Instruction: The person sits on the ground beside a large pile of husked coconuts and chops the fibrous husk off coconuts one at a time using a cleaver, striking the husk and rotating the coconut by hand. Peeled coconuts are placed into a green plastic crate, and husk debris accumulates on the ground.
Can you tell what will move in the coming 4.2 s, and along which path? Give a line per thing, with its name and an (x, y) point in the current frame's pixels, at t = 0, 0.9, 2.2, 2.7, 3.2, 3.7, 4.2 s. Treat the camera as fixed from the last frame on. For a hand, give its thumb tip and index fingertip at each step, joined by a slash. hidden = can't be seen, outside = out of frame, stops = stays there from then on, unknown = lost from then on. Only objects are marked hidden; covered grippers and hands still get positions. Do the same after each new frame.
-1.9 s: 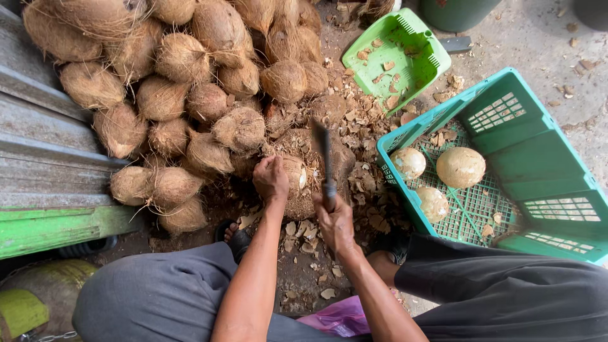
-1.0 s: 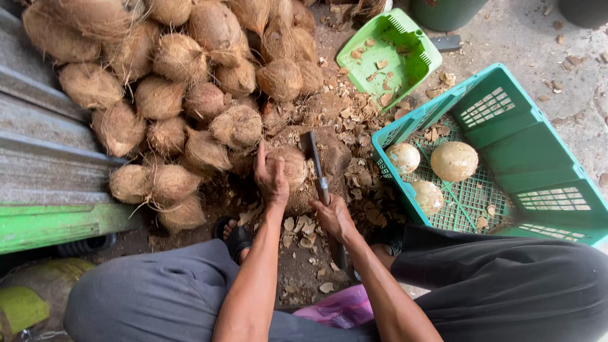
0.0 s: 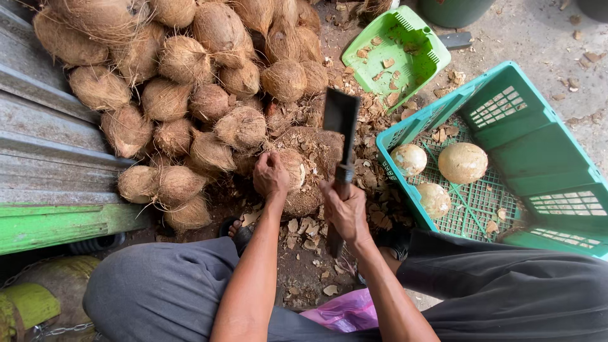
steel cleaver with dark handle: (343, 163) (326, 171) (325, 177) (331, 166) (312, 183) (333, 166) (321, 179)
left hand: (271, 151)/(275, 163) (273, 156)/(276, 164) (272, 148)/(272, 157) (270, 150)/(270, 158) (272, 152)/(274, 161) (288, 154)/(275, 159) (273, 153)/(275, 157)
right hand: (323, 192)/(332, 207) (317, 195)/(325, 209) (314, 198)/(326, 211) (314, 194)/(324, 208) (317, 201)/(321, 210) (319, 189)/(332, 202) (312, 199)/(327, 213)

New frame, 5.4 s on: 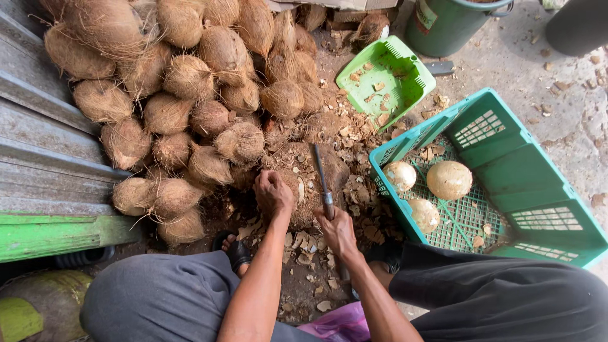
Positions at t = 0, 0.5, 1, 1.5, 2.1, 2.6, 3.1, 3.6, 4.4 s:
steel cleaver with dark handle: (325, 191) (318, 195) (321, 193) (319, 200) (321, 195) (337, 197) (341, 196) (316, 207) (313, 208)
right hand: (319, 208)/(322, 221) (311, 216)/(320, 228) (314, 215)/(326, 229) (318, 222)/(321, 229) (314, 217)/(324, 229) (323, 217)/(335, 236) (317, 217)/(325, 236) (308, 219)/(318, 236) (307, 224)/(315, 236)

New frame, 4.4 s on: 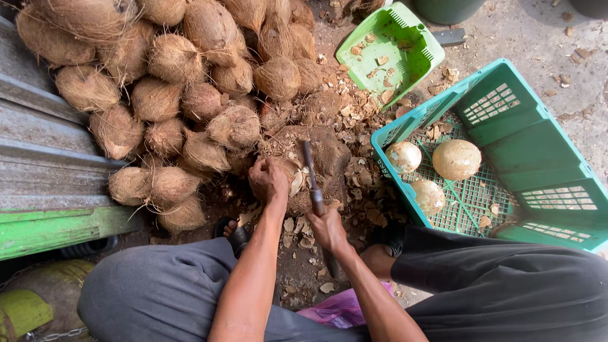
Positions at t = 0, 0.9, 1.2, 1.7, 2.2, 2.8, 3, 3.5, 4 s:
steel cleaver with dark handle: (314, 189) (323, 180) (315, 190) (316, 186) (318, 186) (329, 170) (329, 179) (329, 183) (308, 185)
left hand: (268, 158)/(270, 163) (262, 166)/(264, 172) (261, 165)/(262, 172) (261, 167)/(261, 172) (267, 158)/(268, 166) (293, 159)/(281, 153) (276, 149)/(268, 151) stops
right hand: (309, 206)/(318, 217) (310, 205)/(319, 218) (309, 212)/(319, 224) (311, 209)/(320, 220) (307, 208)/(319, 221) (314, 191)/(327, 204) (312, 200)/(327, 215) (308, 200)/(317, 216) (303, 203)/(317, 218)

